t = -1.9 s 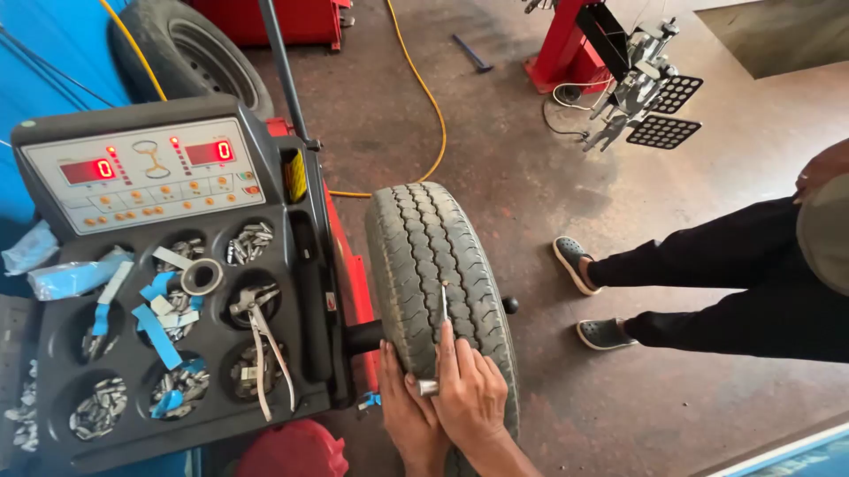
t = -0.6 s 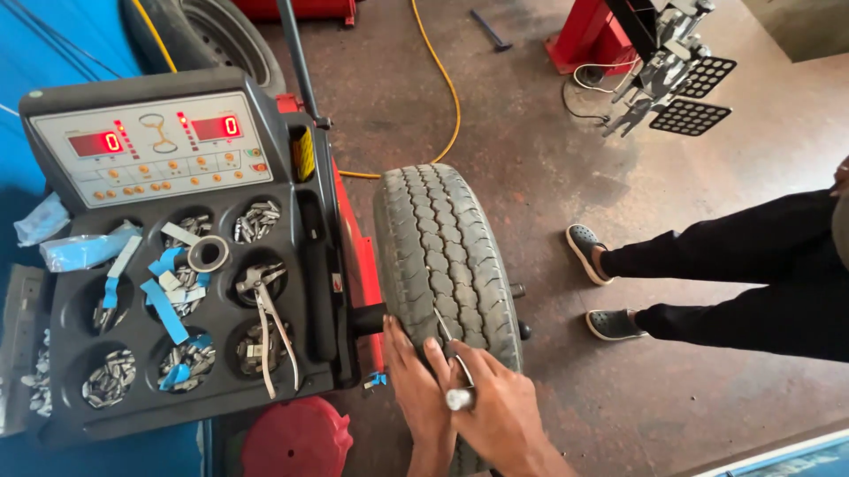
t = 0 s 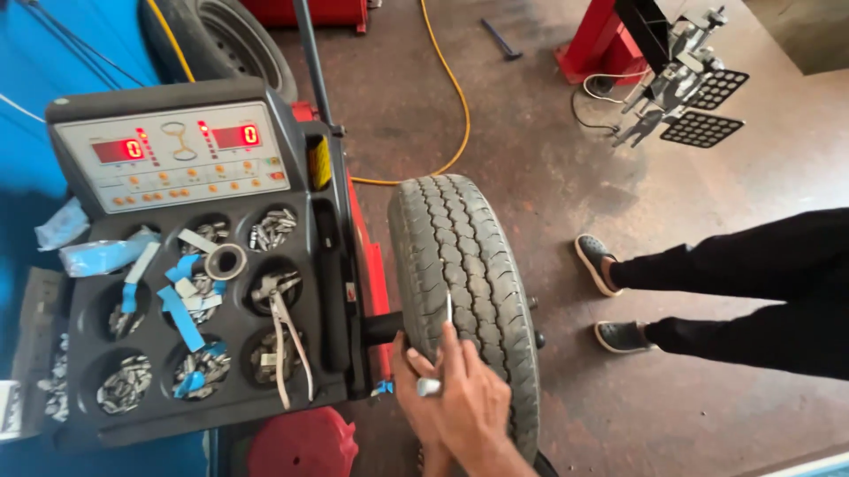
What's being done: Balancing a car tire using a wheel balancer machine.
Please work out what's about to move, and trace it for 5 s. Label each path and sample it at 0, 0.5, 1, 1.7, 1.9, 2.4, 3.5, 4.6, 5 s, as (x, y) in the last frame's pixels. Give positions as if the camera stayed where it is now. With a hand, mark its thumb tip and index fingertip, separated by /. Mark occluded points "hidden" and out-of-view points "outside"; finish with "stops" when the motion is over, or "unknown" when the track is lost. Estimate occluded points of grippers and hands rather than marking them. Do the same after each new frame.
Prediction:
car tire with zigzag tread: (464, 294) (453, 282) (445, 273) (453, 277) (451, 280) (459, 287) (471, 281) (451, 264) (446, 274)
metal T-handle pick tool: (442, 344) (467, 368) (456, 332) (482, 340) (564, 339) (585, 318) (562, 287) (482, 361) (479, 346)
left hand: (431, 349)/(403, 337) (412, 369)/(399, 341) (406, 365)/(396, 340) (413, 354)/(396, 333) (424, 352)/(396, 333) (431, 361)/(405, 340) (433, 336)/(410, 329) (413, 307)/(394, 298) (398, 315)/(386, 299)
right hand: (434, 364)/(451, 323) (465, 373)/(464, 340) (462, 347)/(452, 305) (481, 353)/(476, 320) (563, 347)/(557, 326) (585, 326)/(569, 311) (556, 293)/(546, 282) (482, 376)/(482, 343) (472, 359)/(478, 331)

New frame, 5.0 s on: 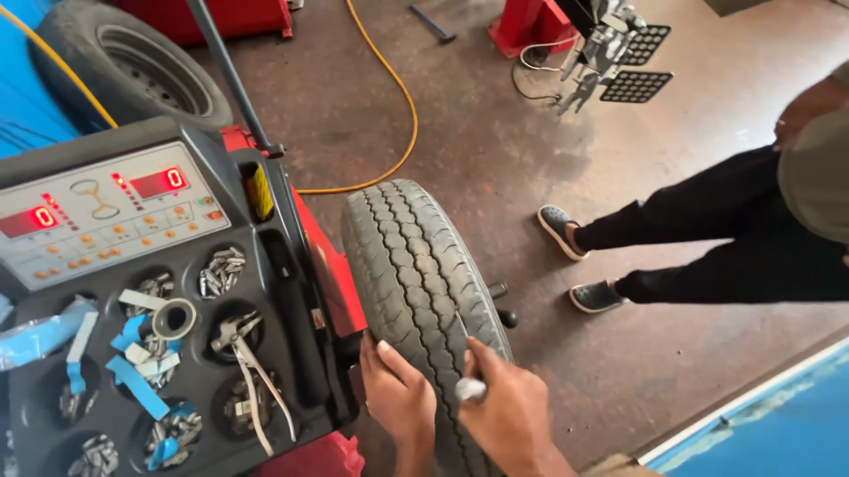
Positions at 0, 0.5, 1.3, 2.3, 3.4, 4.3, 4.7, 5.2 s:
car tire with zigzag tread: (424, 291) (417, 314) (431, 316) (424, 300) (415, 297) (420, 293) (422, 300) (422, 290)
metal T-handle pick tool: (470, 360) (492, 395) (519, 397) (470, 341) (461, 329) (428, 334) (452, 273) (445, 314)
left hand: (381, 345)/(367, 328) (402, 349)/(363, 332) (471, 399)/(433, 373) (417, 381)/(384, 356) (414, 389)/(384, 365) (425, 393)/(385, 369) (416, 389)/(385, 364) (421, 395)/(387, 370)
right hand: (465, 375)/(467, 345) (486, 386)/(499, 349) (516, 407)/(518, 376) (470, 362)/(471, 327) (472, 350)/(452, 314) (429, 379)/(430, 318) (452, 285)/(466, 286) (457, 334)/(446, 298)

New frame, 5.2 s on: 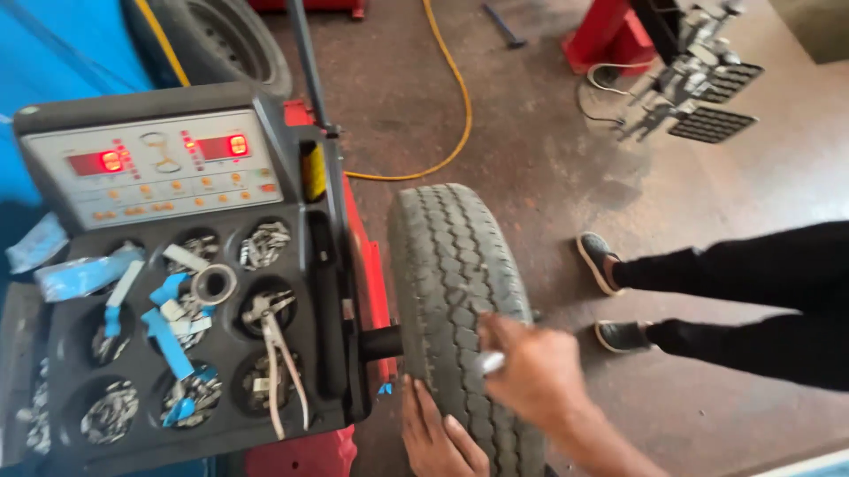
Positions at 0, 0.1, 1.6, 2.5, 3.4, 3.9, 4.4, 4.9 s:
car tire with zigzag tread: (464, 307) (464, 307) (497, 317) (478, 306) (439, 335) (453, 324) (489, 317) (497, 323)
metal T-handle pick tool: (486, 338) (482, 344) (614, 342) (576, 321) (477, 328) (484, 331) (617, 322) (591, 356)
left hand: (446, 415)/(416, 382) (447, 417)/(415, 383) (473, 337)/(424, 339) (446, 342)/(412, 343) (417, 365)/(398, 350) (403, 391)/(354, 388) (438, 400)/(413, 391) (467, 372)/(421, 370)
right hand: (494, 360)/(489, 321) (479, 364)/(478, 327) (622, 351)/(603, 344) (594, 322)/(564, 320) (483, 328)/(461, 324) (500, 338)/(467, 330) (611, 323)/(594, 305) (596, 362)/(571, 344)

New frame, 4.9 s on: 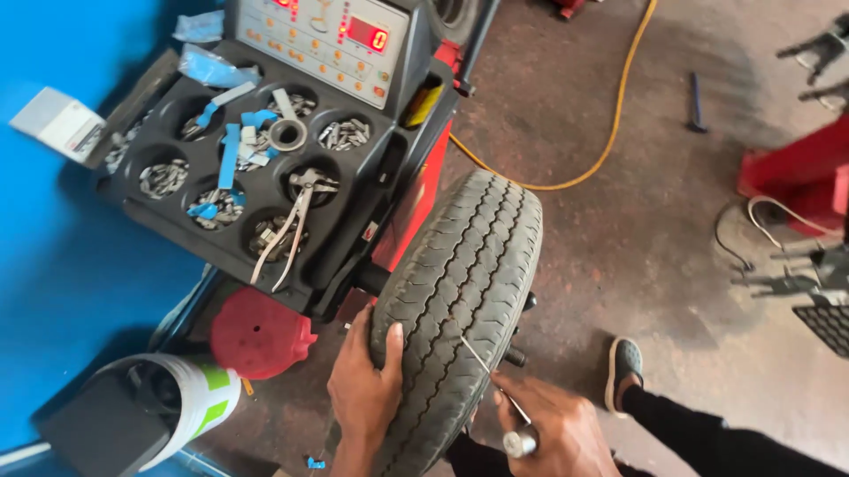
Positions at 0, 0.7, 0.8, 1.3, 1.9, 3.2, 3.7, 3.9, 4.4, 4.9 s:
car tire with zigzag tread: (451, 311) (437, 284) (432, 290) (435, 280) (432, 282) (423, 276) (421, 275) (424, 282) (423, 292) (422, 299)
metal T-handle pick tool: (504, 392) (431, 366) (432, 356) (416, 325) (399, 311) (437, 308) (405, 311) (424, 340) (493, 442) (448, 398)
left hand: (397, 328)/(367, 302) (381, 314)/(360, 284) (385, 304)/(368, 278) (384, 299)/(367, 276) (369, 304)/(364, 280) (344, 317)/(349, 287) (342, 324)/(343, 292) (382, 347)/(367, 296) (486, 382)/(509, 341) (397, 380)/(376, 319)
right hand: (505, 400)/(495, 371) (423, 378)/(440, 354) (428, 362)/(449, 337) (405, 338)/(424, 310) (379, 308)/(420, 301) (432, 317)/(439, 293) (397, 322)/(417, 299) (420, 345)/(446, 323) (490, 442)/(512, 423) (440, 398)/(456, 375)

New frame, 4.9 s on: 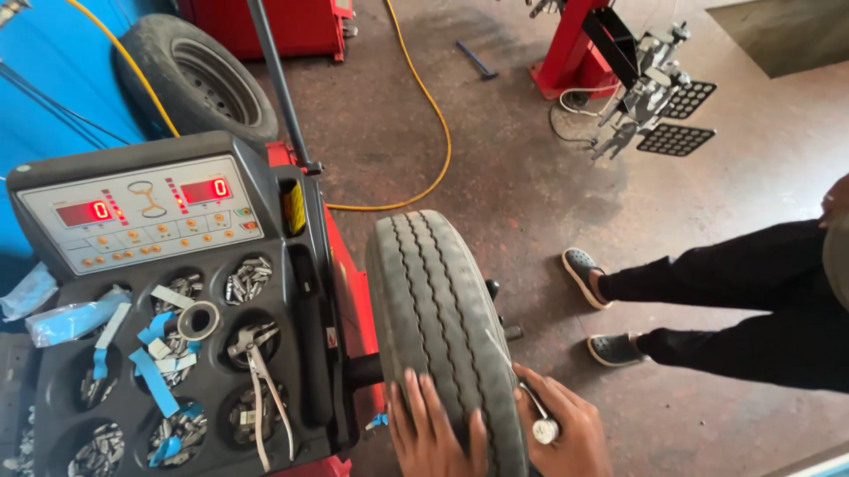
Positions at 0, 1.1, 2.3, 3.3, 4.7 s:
metal T-handle pick tool: (525, 387) (568, 452) (586, 385) (551, 359) (560, 327)
left hand: (474, 410)/(420, 377) (417, 393)/(375, 366) (435, 401)/(395, 389) (438, 396)/(404, 382) (427, 387)/(398, 374)
right hand: (519, 393)/(516, 365) (569, 460)/(560, 439) (582, 395)/(572, 394) (553, 345)/(566, 352) (561, 321)/(558, 332)

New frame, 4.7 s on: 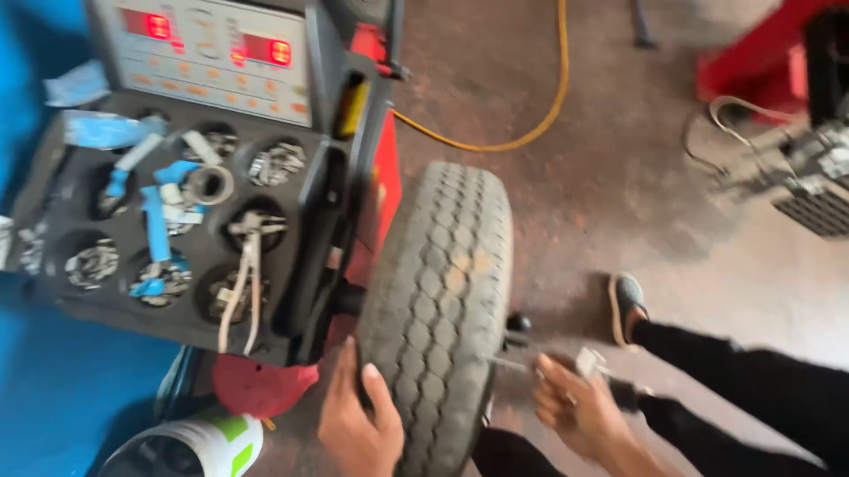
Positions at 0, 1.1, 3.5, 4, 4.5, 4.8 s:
car tire with zigzag tread: (435, 315) (432, 338) (480, 305) stops
metal T-handle pick tool: (547, 371) (532, 429) (146, 307) (166, 280) stops
left hand: (368, 369)/(349, 340) (387, 397)/(341, 357) unknown
right hand: (550, 368)/(541, 377) (528, 442)/(514, 420) (114, 356)/(102, 334) (227, 315)/(224, 292) (327, 350)/(326, 337) (267, 291)/(274, 272)

